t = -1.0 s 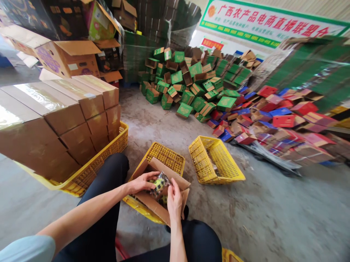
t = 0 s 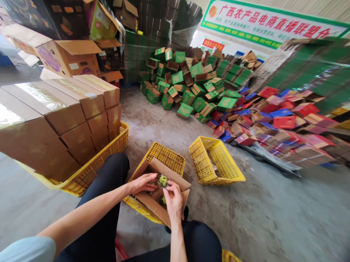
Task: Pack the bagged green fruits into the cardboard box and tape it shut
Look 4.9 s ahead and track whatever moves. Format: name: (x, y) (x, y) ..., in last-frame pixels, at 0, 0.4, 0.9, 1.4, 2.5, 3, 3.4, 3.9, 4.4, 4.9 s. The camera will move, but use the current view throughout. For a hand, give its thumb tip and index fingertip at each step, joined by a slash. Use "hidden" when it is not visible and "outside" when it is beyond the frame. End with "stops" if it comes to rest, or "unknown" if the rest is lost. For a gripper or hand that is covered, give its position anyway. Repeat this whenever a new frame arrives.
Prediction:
green fruit in clear bag: (162, 181) (161, 181) (161, 182) (157, 180) (157, 186) (157, 187) (162, 190) hidden hidden hidden
green fruit in clear bag: hidden hidden hidden hidden hidden (160, 199) (173, 187) (159, 189) (160, 186) (163, 185)
left hand: (156, 174)/(158, 175) (157, 181)/(158, 174) (157, 184)/(159, 174) (157, 184)/(157, 172) (155, 185)/(155, 180) (154, 186)/(155, 180) (155, 193)/(159, 186) (158, 182)/(161, 179) (159, 180)/(160, 179) (160, 186)/(162, 181)
right hand: (165, 188)/(166, 190) (163, 189)/(163, 193) (162, 191)/(162, 194) (163, 193)/(160, 195) (168, 204)/(165, 198) (169, 202)/(164, 194) (179, 192)/(176, 191) (165, 191)/(163, 190) (165, 188)/(164, 184) (170, 186)/(168, 187)

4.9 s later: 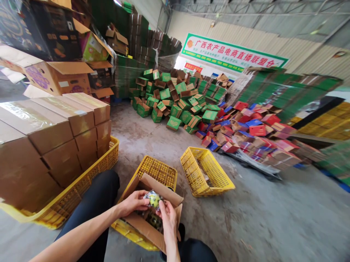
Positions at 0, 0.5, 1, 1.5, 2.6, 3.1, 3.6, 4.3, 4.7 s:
green fruit in clear bag: (154, 199) (152, 201) (154, 199) (152, 204) (151, 202) (151, 204) stops
left hand: (151, 201)/(153, 196) (151, 203)/(153, 198) (150, 198)/(152, 191) (150, 200)/(151, 198) (149, 207)/(150, 186) (148, 191)/(150, 192) (150, 200)/(151, 199) (149, 210)/(151, 201) (148, 209)/(152, 193)
right hand: (161, 200)/(159, 201) (158, 204)/(158, 201) (159, 204)/(161, 200) (157, 207)/(156, 204) (154, 205)/(154, 201) (153, 209)/(155, 201) (153, 212)/(153, 202) (158, 203)/(159, 197) (157, 204)/(158, 197)

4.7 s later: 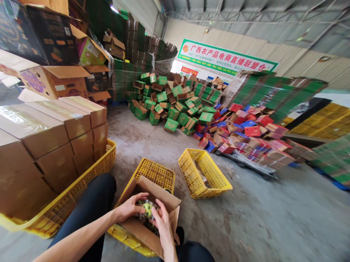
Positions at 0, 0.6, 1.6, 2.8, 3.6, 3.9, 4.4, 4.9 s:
green fruit in clear bag: (148, 210) (149, 202) (147, 211) (148, 205) (145, 210) (144, 206) (147, 203) (148, 202)
left hand: (145, 212)/(149, 195) (144, 198)/(147, 194) (147, 207)/(149, 209) (146, 197)/(149, 201) (147, 202)/(148, 204) (146, 196)/(148, 200) (145, 198)/(149, 194) (144, 200)/(144, 184)
right hand: (154, 206)/(155, 199) (156, 207)/(155, 197) (153, 206)/(152, 208) (151, 209)/(150, 204) (153, 206)/(151, 210) (150, 208)/(149, 202) (146, 212)/(150, 197) (150, 208)/(152, 197)

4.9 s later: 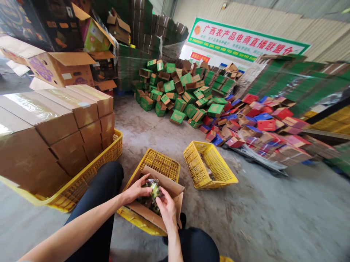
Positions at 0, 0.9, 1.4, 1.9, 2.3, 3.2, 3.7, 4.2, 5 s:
left hand: (151, 189)/(151, 174) (152, 186)/(152, 188) (152, 184)/(150, 187) (151, 184)/(147, 186) (151, 182)/(148, 183) (153, 188)/(154, 188) (152, 185)/(154, 190) (152, 183)/(154, 189) (149, 181)/(152, 178)
right hand: (157, 196)/(159, 186) (164, 193)/(166, 187) (165, 193)/(166, 186) (164, 193)/(164, 185) (160, 195)/(160, 187) (167, 191)/(164, 196) (164, 191)/(162, 191) (168, 190)/(165, 191) (164, 192)/(162, 189)

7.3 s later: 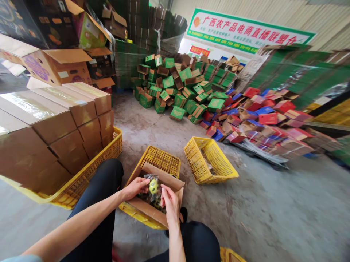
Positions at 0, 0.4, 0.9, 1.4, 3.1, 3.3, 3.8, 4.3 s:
green fruit in clear bag: (154, 186) (153, 185) (156, 185) (161, 187) hidden hidden hidden hidden
green fruit in clear bag: hidden hidden hidden hidden (160, 191) (159, 191) (156, 183) (156, 193)
left hand: (151, 179)/(149, 187) (150, 178)/(149, 185) (152, 180)/(153, 184) (153, 184)/(156, 183) (147, 192)/(149, 189) (148, 190)/(149, 190) (151, 181)/(153, 178) (152, 184)/(151, 186)
right hand: (163, 187)/(161, 184) (161, 192)/(160, 182) (164, 188)/(162, 184) (172, 187)/(170, 186) (164, 189)/(164, 188) (164, 190)/(164, 188) (163, 190)/(163, 184) (165, 194)/(162, 191)

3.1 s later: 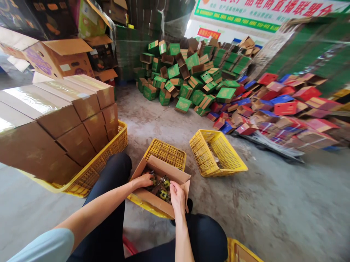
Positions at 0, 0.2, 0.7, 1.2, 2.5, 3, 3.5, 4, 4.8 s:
green fruit in clear bag: (166, 184) (166, 184) (162, 177) (162, 187) (163, 179) (164, 178) (162, 181) stops
left hand: (153, 185)/(155, 182) (154, 184)/(155, 183) (157, 175)/(159, 172) (158, 179)/(157, 180) (157, 168)/(156, 174) (157, 170)/(160, 173) (156, 176)/(160, 175) (156, 184)/(159, 166) (157, 188)/(162, 173)

